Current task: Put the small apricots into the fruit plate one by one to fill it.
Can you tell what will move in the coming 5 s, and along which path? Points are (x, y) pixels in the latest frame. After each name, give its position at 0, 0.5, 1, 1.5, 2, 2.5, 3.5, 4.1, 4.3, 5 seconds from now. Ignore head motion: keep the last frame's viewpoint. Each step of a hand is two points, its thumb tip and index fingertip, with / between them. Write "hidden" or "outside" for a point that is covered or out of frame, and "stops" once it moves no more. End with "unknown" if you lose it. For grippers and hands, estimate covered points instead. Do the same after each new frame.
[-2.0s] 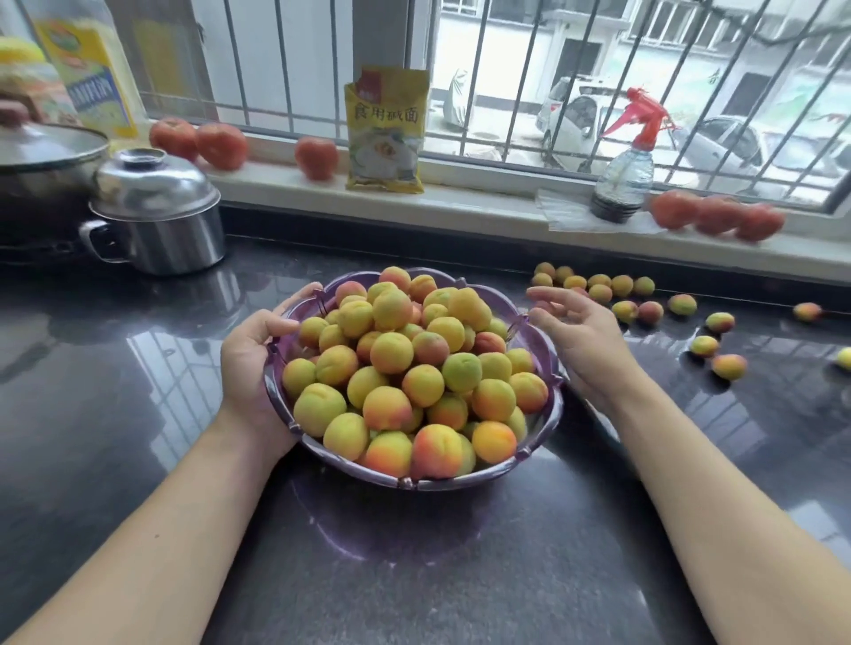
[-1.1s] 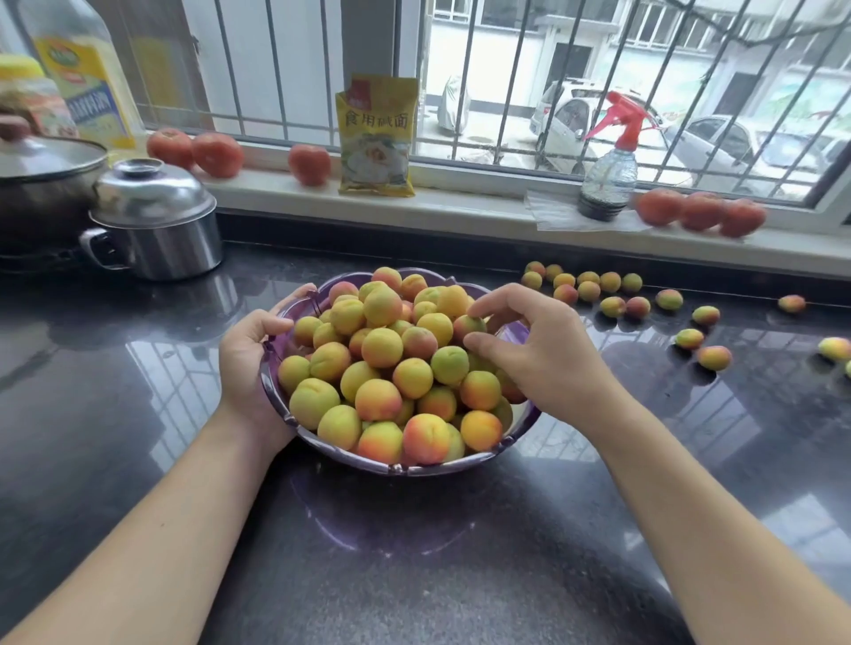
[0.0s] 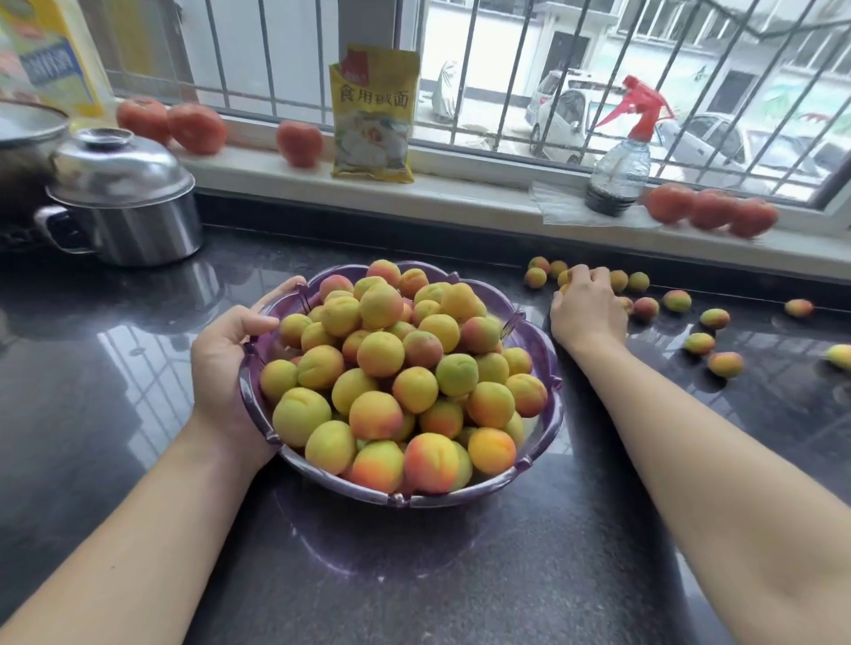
small yellow apricot: (574, 291) (571, 287) (444, 240) (390, 274) hidden hidden hidden hidden hidden hidden
small red-yellow apricot: (535, 278) (535, 278) (535, 278) (535, 278) (535, 278) (532, 276) (516, 329) stops
right hand: (563, 291)/(575, 282) (574, 277)/(568, 268) (441, 244)/(437, 225) (386, 276)/(386, 269) (560, 298)/(549, 289) (530, 275)/(539, 268) (511, 340)/(497, 321) (522, 331)/(507, 314) (599, 258)/(582, 252) (541, 270)/(543, 260)

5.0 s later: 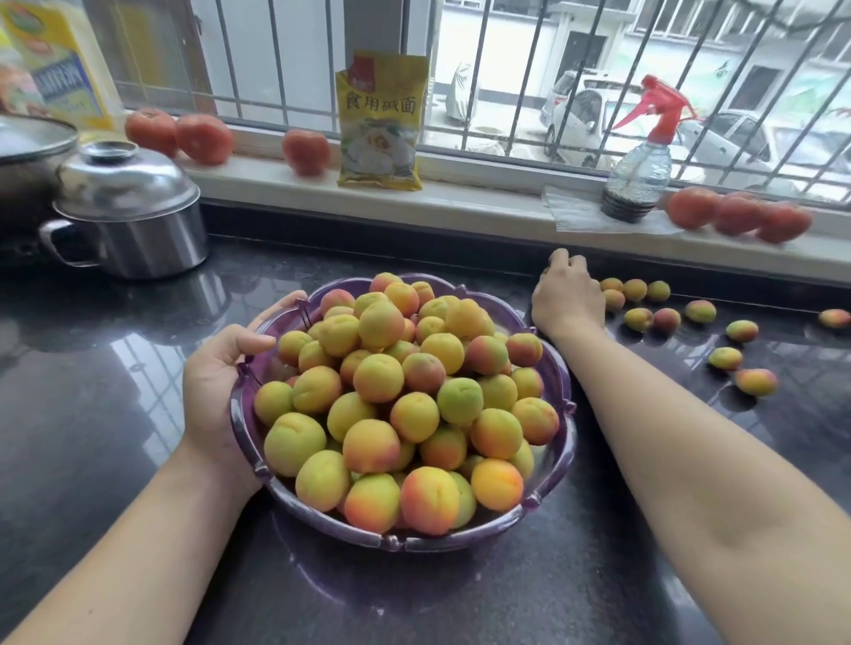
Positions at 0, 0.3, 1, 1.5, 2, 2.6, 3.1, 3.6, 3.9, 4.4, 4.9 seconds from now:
purple fruit plate: (403, 412) (403, 411) (401, 399) (403, 395) (402, 395) (399, 397) (396, 400) (399, 402) (403, 402) stops
small yellow-green apricot: (548, 277) (547, 278) (588, 287) (534, 363) (528, 355) (526, 365) stops
greenish apricot with a blush: (638, 319) (638, 319) (638, 319) (638, 319) (638, 319) (636, 318) (634, 318) (631, 325) (591, 279) (448, 260) (433, 281)
right hand: (554, 280)/(556, 269) (549, 280)/(554, 270) (590, 297)/(574, 260) (533, 371)/(527, 343) (530, 368)/(527, 340) (631, 336)/(620, 321) (636, 331)/(639, 300) (625, 328)/(628, 307) (579, 288)/(584, 258) (448, 276)/(434, 236) (438, 292)/(423, 259)

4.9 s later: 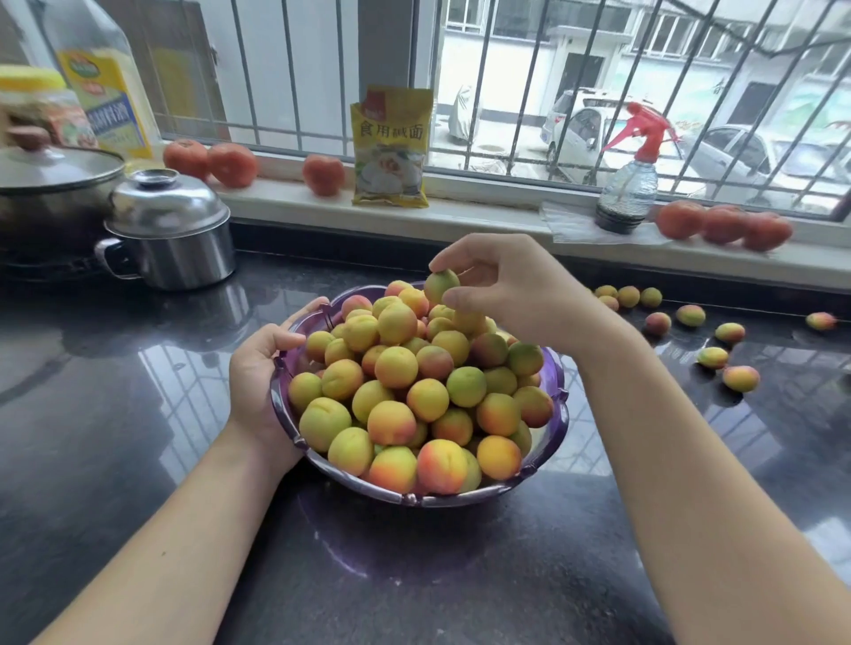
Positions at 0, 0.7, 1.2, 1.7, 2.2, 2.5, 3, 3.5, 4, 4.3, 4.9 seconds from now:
purple fruit plate: (419, 396) (417, 395) (404, 385) (405, 385) (415, 386) (418, 387) (422, 387) (419, 388) stops
greenish apricot with a blush: (441, 286) (423, 301) stops
orange-yellow apricot: (739, 379) (739, 379) (739, 379) (745, 380) (588, 285) (459, 288) (434, 315) stops
small golden apricot: (580, 296) (580, 296) (580, 296) (580, 296) (580, 296) (580, 296) (580, 296) (580, 296) (580, 296) (573, 295) (565, 249)
right hand: (446, 295)/(433, 267) (446, 271)/(435, 245) (747, 402)/(753, 379) (737, 383)/(747, 377) (575, 281)/(578, 237) (455, 290)/(450, 268) (430, 314)/(424, 292) (590, 315)/(571, 306) (573, 304)/(578, 288) (569, 296)/(585, 292) (557, 257)/(561, 236)

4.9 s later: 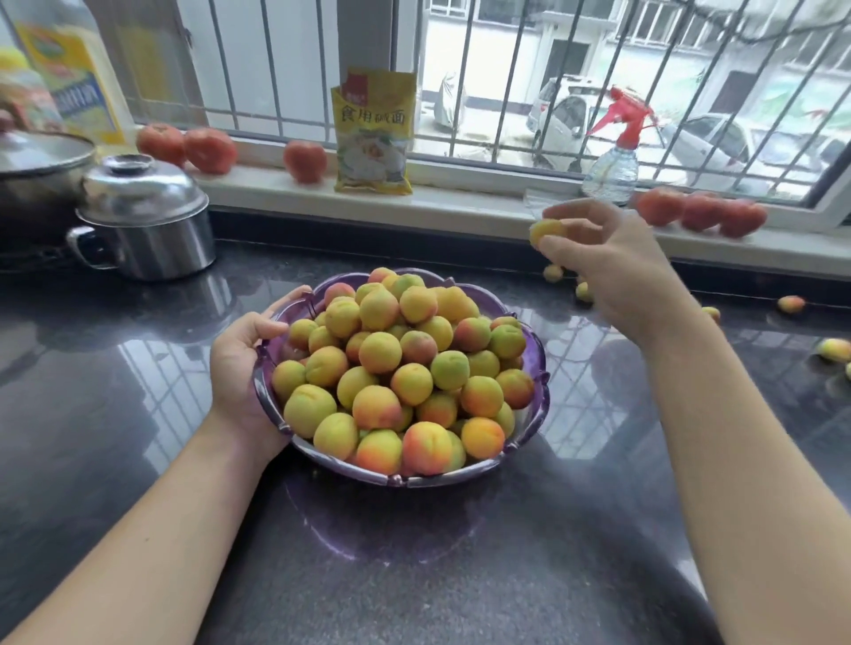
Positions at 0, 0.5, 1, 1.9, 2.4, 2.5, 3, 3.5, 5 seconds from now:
small golden apricot: (547, 234) (493, 293) (492, 304) stops
small yellow apricot: (585, 291) hidden hidden (586, 290) (514, 236) (502, 237) (465, 269) (453, 284) (454, 286)
small orange apricot: (553, 273) (553, 273) (553, 273) (553, 273) hidden hidden hidden hidden (514, 216)
right hand: (538, 241)/(542, 221) (488, 299)/(488, 278) (498, 277)/(497, 273) (579, 287)/(596, 281) (511, 233)/(506, 228) (498, 232)/(491, 229) (464, 276)/(451, 256) (457, 268)/(435, 262) (508, 216)/(501, 207)

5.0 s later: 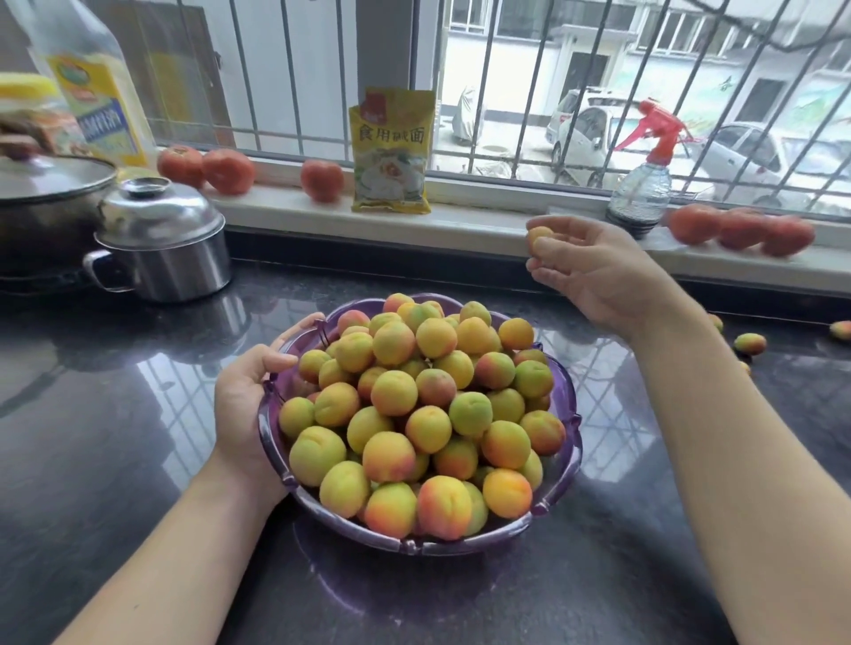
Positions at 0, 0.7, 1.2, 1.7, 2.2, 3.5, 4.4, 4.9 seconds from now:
purple fruit plate: (420, 426) (424, 426) (422, 423) (412, 415) (409, 414) (420, 410) (419, 409) (510, 420)
small orange apricot: (540, 239) (443, 303) (458, 296) stops
dark red and yellow apricot: (674, 335) (674, 335) (674, 335) (674, 335) (665, 335) (506, 358) hidden hidden
left hand: (298, 359)/(333, 320) (298, 358)/(330, 320) (298, 358)/(328, 321) (302, 357)/(327, 322) (297, 356)/(323, 323) (293, 360)/(319, 324) (299, 363)/(322, 326) (388, 379)/(394, 345)
right hand: (533, 240)/(526, 230) (438, 296)/(424, 287) (520, 246)/(504, 240) (664, 363)/(662, 335) (654, 344)/(644, 329) (540, 331)/(527, 302) (596, 330)/(581, 315) (789, 416)/(771, 387)

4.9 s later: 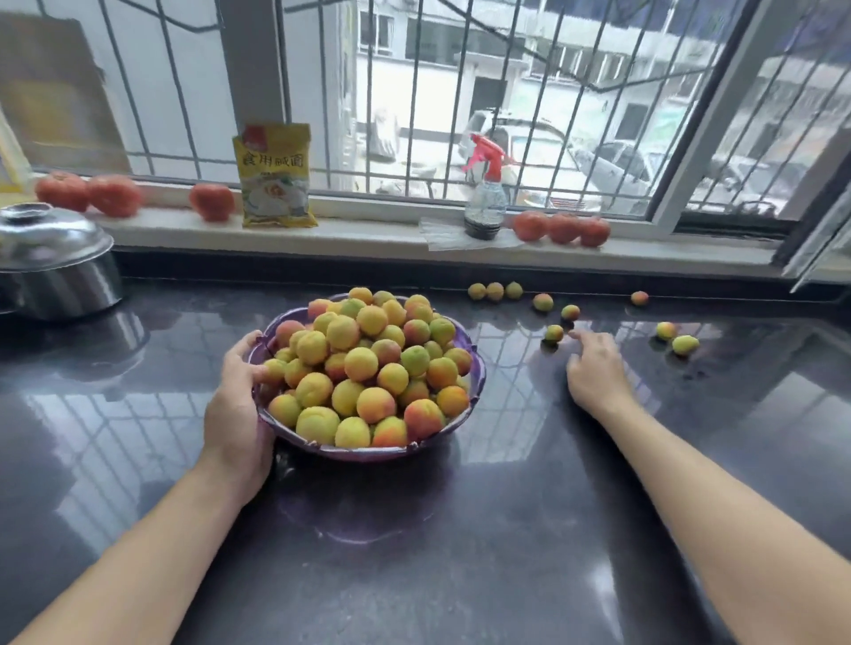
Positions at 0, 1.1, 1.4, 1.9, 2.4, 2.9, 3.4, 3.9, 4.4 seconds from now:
oval yellow-green apricot: (553, 334) (457, 320) (438, 338) (430, 341) hidden hidden hidden hidden hidden
green and red apricot: (570, 313) (570, 313) (570, 313) (570, 313) (570, 313) (560, 318) (548, 325) (418, 313) (415, 322)
right hand: (580, 357)/(573, 339) (459, 328)/(453, 298) (441, 337)/(435, 321) (431, 338)/(432, 331) (581, 347)/(570, 331) (563, 324)/(559, 308) (544, 327)/(545, 307) (411, 314)/(411, 301) (407, 316)/(410, 310)

